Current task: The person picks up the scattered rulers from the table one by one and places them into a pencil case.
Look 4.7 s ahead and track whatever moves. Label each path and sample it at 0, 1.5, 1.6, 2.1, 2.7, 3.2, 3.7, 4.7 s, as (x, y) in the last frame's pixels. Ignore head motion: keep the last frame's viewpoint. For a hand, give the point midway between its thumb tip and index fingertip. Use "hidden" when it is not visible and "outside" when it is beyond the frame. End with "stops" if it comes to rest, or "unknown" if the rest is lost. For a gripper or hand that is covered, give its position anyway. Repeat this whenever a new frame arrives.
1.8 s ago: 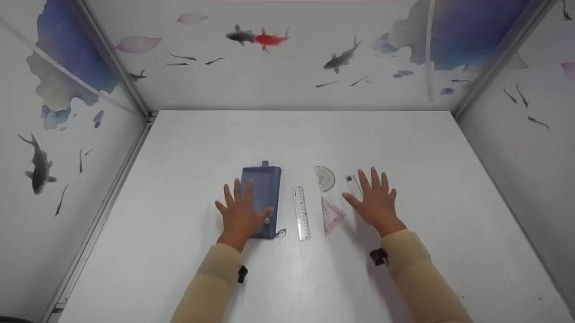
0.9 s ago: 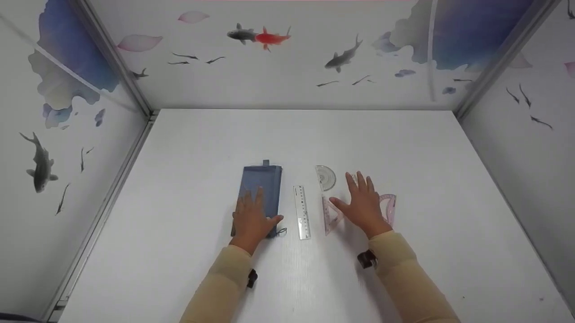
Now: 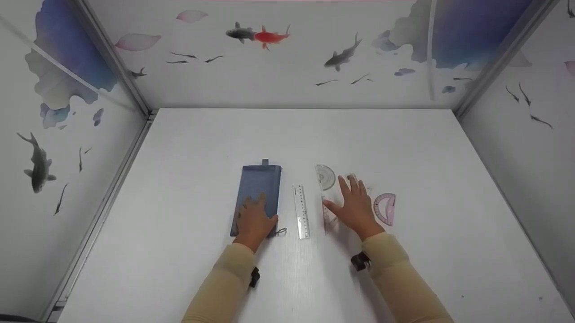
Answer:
pink triangle ruler: (328, 215) (328, 215) (328, 215) (329, 213) (330, 212) (330, 214) (329, 214) (318, 203)
left hand: (275, 203) (260, 197) stops
right hand: (336, 189) (336, 203) (336, 203) (335, 206) (335, 209) (335, 208) (336, 205) (325, 191)

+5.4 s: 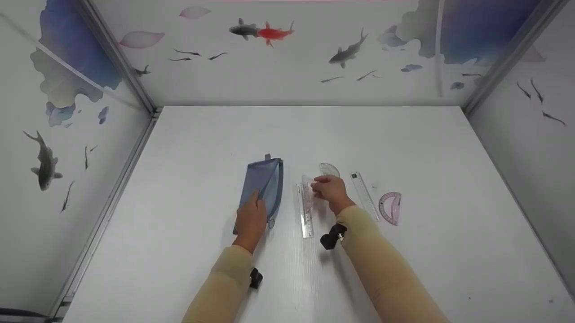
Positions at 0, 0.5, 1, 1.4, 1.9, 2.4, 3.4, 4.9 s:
pink triangle ruler: (308, 196) (298, 193) (287, 191) (278, 190) (271, 190) (268, 191) (269, 191) hidden
right hand: (317, 184) (308, 180) (298, 179) (290, 179) (283, 180) (278, 181) (285, 175) (316, 172)

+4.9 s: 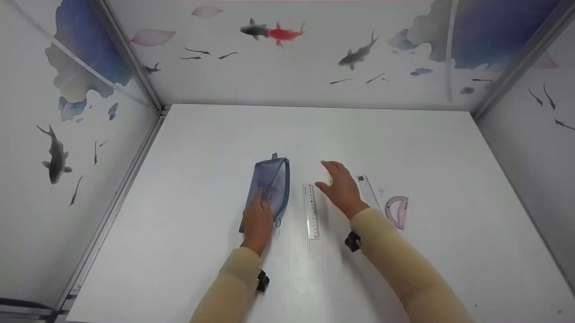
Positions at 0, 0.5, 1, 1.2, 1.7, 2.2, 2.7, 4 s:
right hand: (323, 174) (340, 175) (362, 177) (372, 179) unknown

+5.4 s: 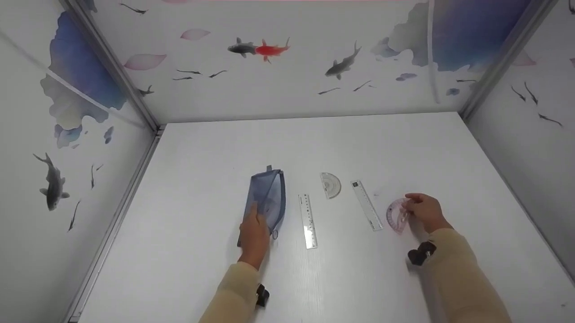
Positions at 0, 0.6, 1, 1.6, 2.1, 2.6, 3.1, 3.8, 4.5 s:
pink protractor: (398, 214) (399, 200) (393, 191) (373, 184) (357, 183) (332, 185) (310, 191) (287, 196) (275, 198)
right hand: (406, 201) (414, 188) (408, 179) (388, 172) (370, 171) (347, 174) (325, 180) (300, 186) (289, 186)

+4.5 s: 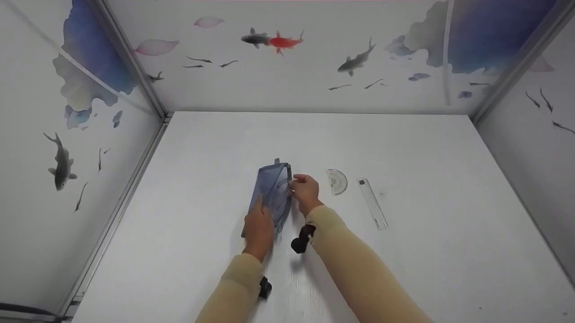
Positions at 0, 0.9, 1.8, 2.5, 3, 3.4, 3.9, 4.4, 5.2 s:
right hand: (296, 180) (291, 184) (302, 176) (314, 172) (324, 171) (337, 172) (355, 176) (367, 182) (377, 192)

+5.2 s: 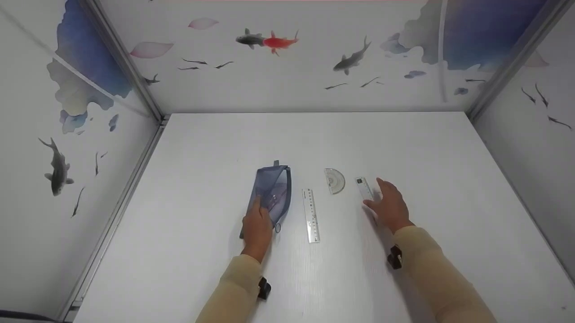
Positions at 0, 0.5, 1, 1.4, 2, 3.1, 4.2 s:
right hand: (375, 191) (377, 195) (377, 200) (377, 202) (378, 203) (380, 202) (373, 196)

